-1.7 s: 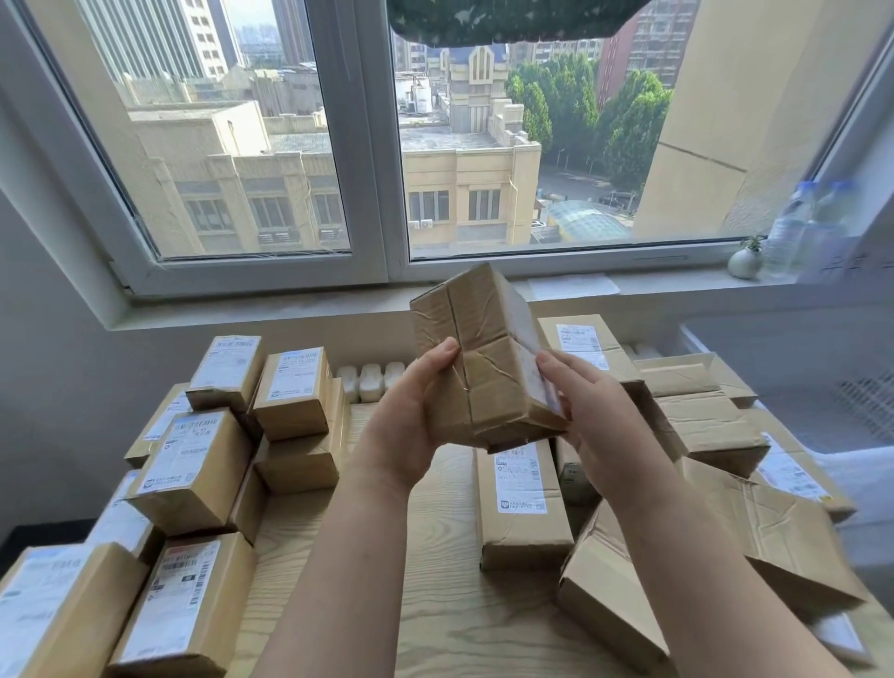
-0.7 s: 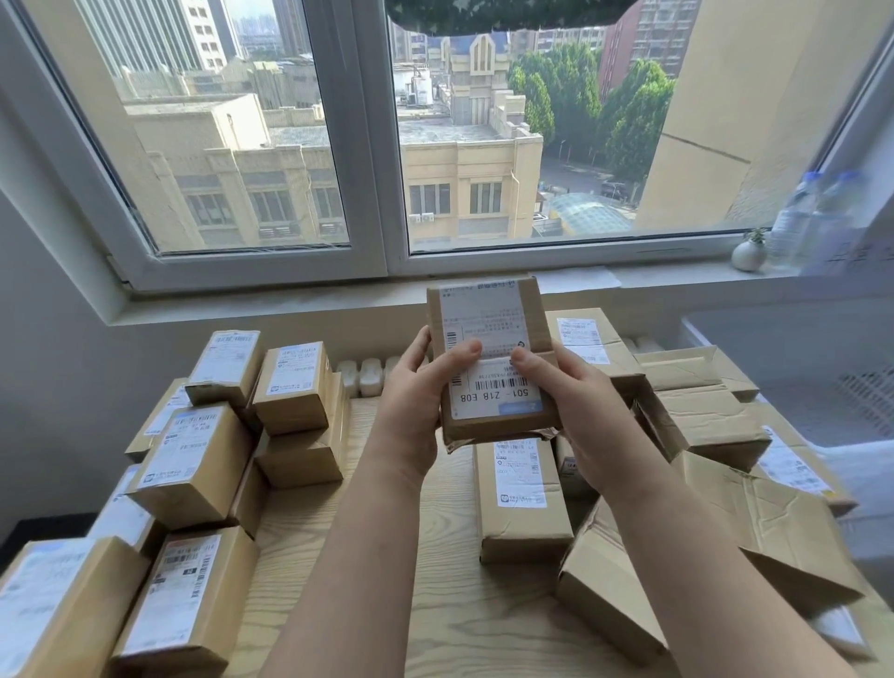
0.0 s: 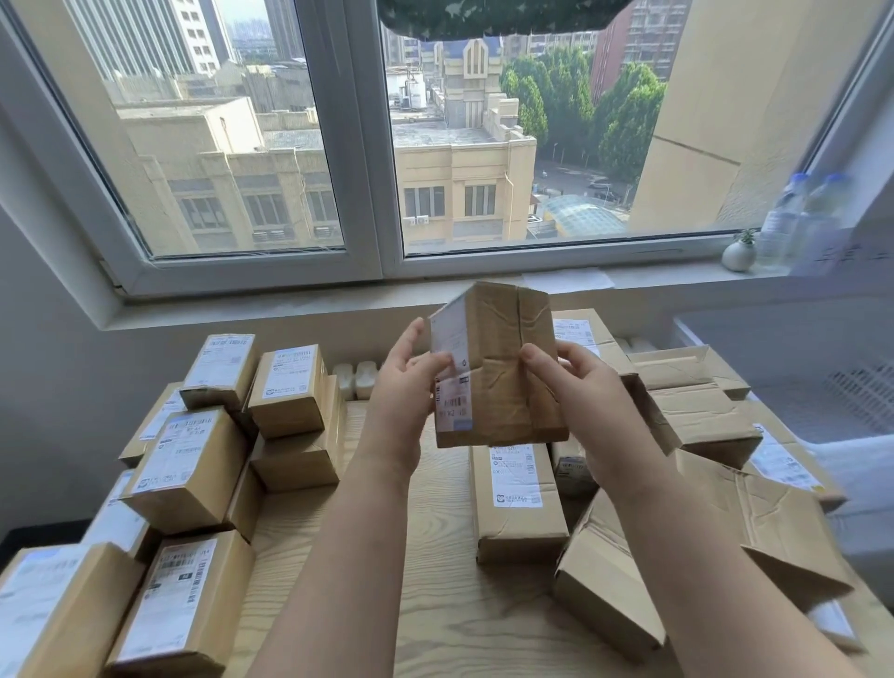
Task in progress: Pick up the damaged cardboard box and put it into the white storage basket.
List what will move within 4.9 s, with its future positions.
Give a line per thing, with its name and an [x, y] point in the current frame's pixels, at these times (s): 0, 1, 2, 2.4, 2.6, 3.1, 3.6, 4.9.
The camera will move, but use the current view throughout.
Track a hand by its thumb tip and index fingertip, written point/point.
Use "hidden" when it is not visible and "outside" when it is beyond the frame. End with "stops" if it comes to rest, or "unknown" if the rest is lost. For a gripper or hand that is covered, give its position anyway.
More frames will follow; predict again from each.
small crushed cardboard box: [494, 366] [496, 377] [516, 379] [522, 366] [527, 363] [514, 369] [488, 349] [517, 355]
left hand: [449, 352]/[432, 321] [497, 341]/[453, 328] [509, 402]/[473, 328] [521, 420]/[474, 309] [526, 417]/[477, 304] [511, 387]/[474, 304] [430, 312]/[465, 333] [502, 370]/[504, 358]
right hand: [520, 346]/[522, 340] [511, 357]/[506, 348] [592, 305]/[534, 323] [523, 341]/[537, 326] [527, 340]/[537, 323] [548, 314]/[531, 330] [539, 349]/[529, 322] [529, 358]/[528, 358]

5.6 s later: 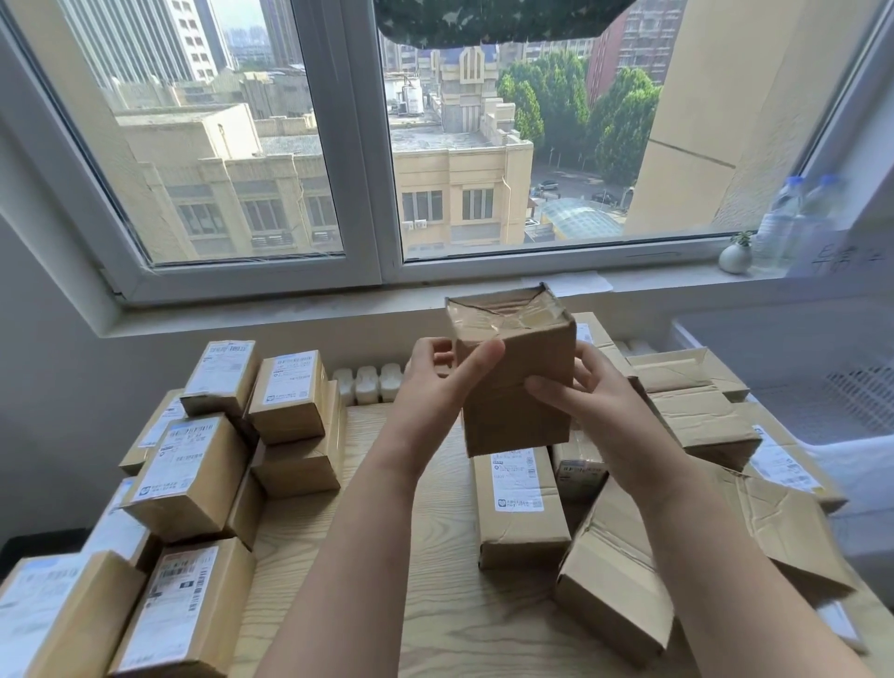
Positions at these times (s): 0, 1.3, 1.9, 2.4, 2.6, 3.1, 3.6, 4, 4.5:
small crushed cardboard box: [513, 369] [653, 464] outside outside outside outside [870, 372] [775, 380] [695, 418]
left hand: [501, 344]/[470, 344] [616, 432]/[619, 431] outside outside outside outside outside [804, 374]/[799, 383] [718, 417]/[706, 426]
right hand: [522, 385]/[536, 340] [690, 475]/[678, 459] outside outside outside outside outside [829, 365]/[820, 373] [732, 403]/[724, 410]

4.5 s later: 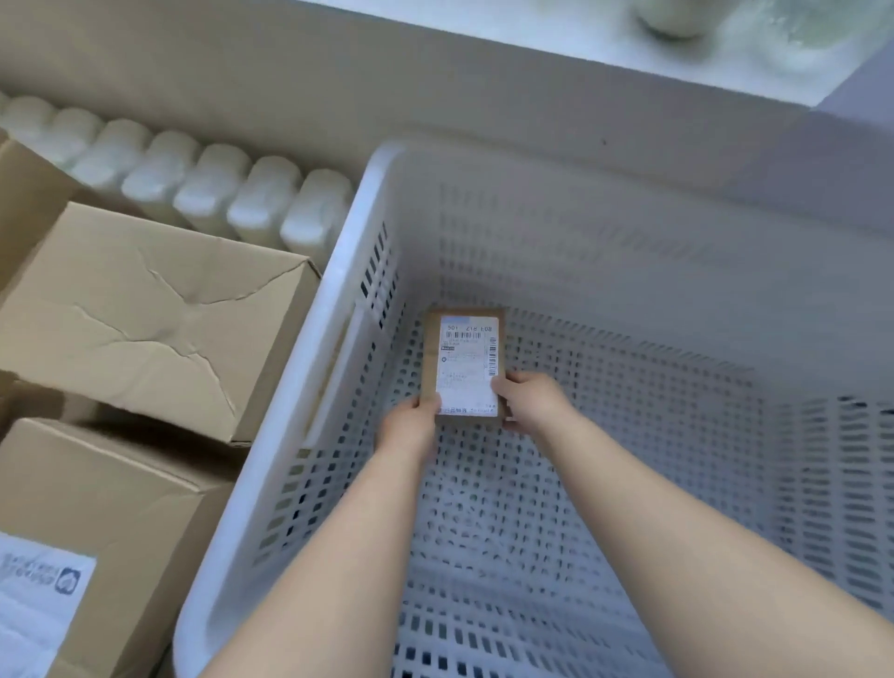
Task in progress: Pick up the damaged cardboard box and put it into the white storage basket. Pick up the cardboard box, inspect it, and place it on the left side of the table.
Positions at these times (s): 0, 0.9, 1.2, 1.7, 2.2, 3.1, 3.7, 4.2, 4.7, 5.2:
small crushed cardboard box: [465, 365] [444, 336] [444, 345] [444, 345] hidden hidden hidden hidden hidden hidden
left hand: [436, 396]/[428, 396] [432, 385]/[428, 390] [436, 405]/[441, 417] outside unknown
right hand: [494, 381]/[486, 383] [488, 369]/[489, 361] [508, 393]/[497, 383] [124, 419]/[111, 425] unknown

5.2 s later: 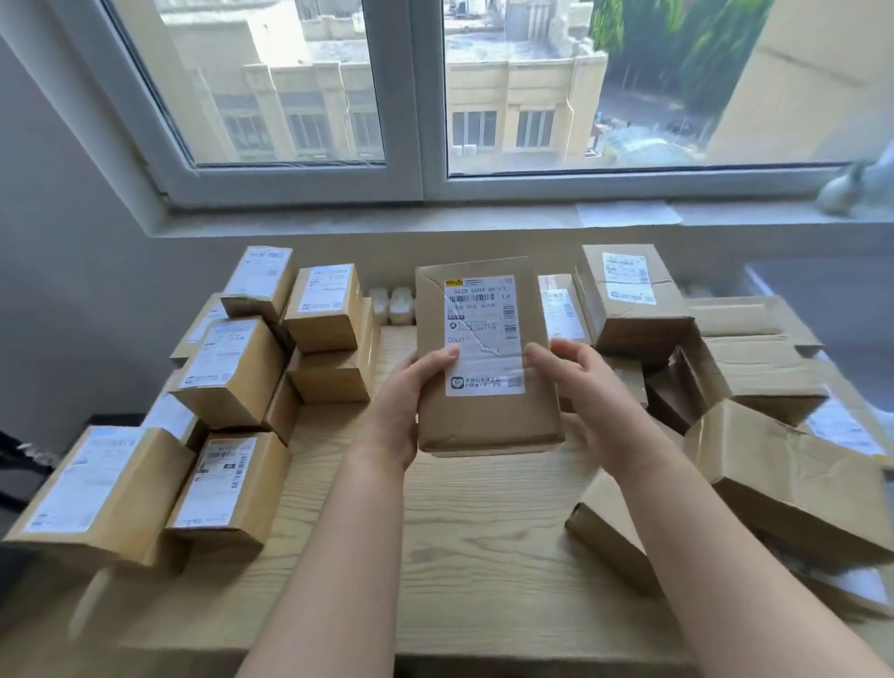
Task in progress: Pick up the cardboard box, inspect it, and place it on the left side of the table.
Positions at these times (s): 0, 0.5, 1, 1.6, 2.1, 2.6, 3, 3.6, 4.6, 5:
cardboard box with yellow-cornered white label: [486, 355] [479, 337] [467, 306] [486, 319] [497, 316] [478, 307] [497, 309] [498, 309] [485, 331] [486, 336]
left hand: [467, 351]/[463, 348] [451, 327]/[457, 321] [428, 290]/[435, 300] [449, 282]/[460, 279] [469, 309]/[480, 284] [444, 301]/[468, 299] [427, 294]/[425, 279] [461, 303]/[453, 280] [436, 293]/[418, 289] [467, 307]/[458, 285]
right hand: [523, 344]/[541, 337] [490, 340]/[498, 320] [542, 289]/[528, 285] [480, 302]/[521, 263] [504, 303]/[497, 281] [529, 272]/[494, 281] [537, 306]/[548, 302] [509, 313]/[515, 285] [507, 295]/[517, 325] [497, 311]/[500, 294]

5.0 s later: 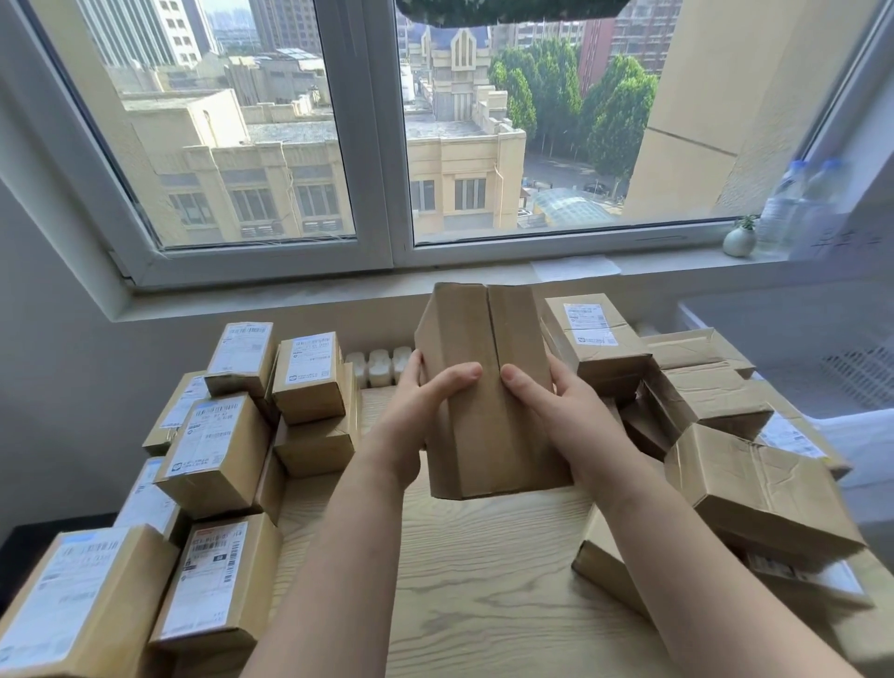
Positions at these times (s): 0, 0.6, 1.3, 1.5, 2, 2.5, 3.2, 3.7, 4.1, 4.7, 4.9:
cardboard box with yellow-cornered white label: [492, 390] [478, 392] [492, 403] [488, 404] [498, 408] [498, 405] [497, 393] [476, 398] [493, 416] [505, 386] [490, 370]
left hand: [482, 367]/[462, 347] [464, 366]/[454, 346] [427, 380]/[424, 366] [471, 365]/[451, 360] [475, 389]/[454, 362] [474, 432]/[457, 350] [489, 374]/[467, 338] [446, 365]/[451, 363] [415, 323]/[451, 348] [484, 385]/[460, 334] [458, 363]/[462, 346]
right hand: [506, 367]/[504, 352] [490, 361]/[488, 357] [522, 375]/[530, 377] [509, 379]/[521, 376] [511, 390]/[515, 373] [561, 321]/[526, 352] [507, 356]/[533, 334] [482, 395]/[514, 324] [498, 376]/[522, 315] [536, 327]/[522, 341] [538, 334]/[543, 320]

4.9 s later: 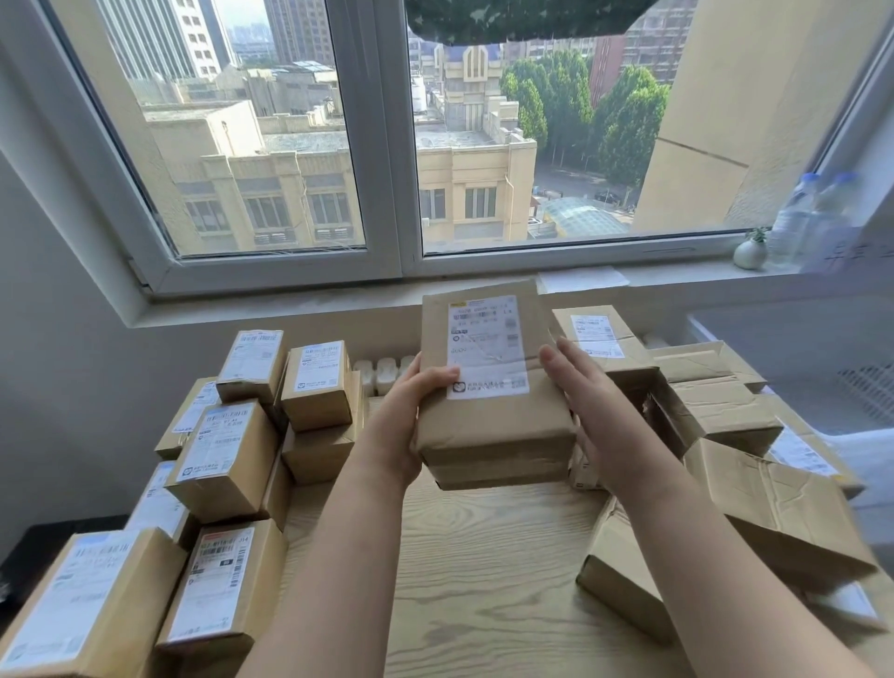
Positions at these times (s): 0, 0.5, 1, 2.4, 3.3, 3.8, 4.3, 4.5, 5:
cardboard box with yellow-cornered white label: [493, 383] [499, 385] [486, 384] [460, 420] [412, 421] [394, 410] stops
left hand: [461, 375]/[466, 358] [439, 335]/[448, 346] [463, 335]/[449, 336] [445, 425]/[410, 390] [396, 449]/[378, 448] [371, 442]/[375, 454] [389, 436]/[410, 449] [435, 439]/[455, 460] [601, 466]/[613, 482]
right hand: [540, 349]/[547, 334] [556, 344]/[528, 361] [519, 344]/[518, 340] [492, 418]/[481, 421] [441, 445]/[430, 418] [419, 431]/[420, 414] [451, 430]/[461, 425] [491, 432]/[492, 433] [722, 463]/[707, 454]

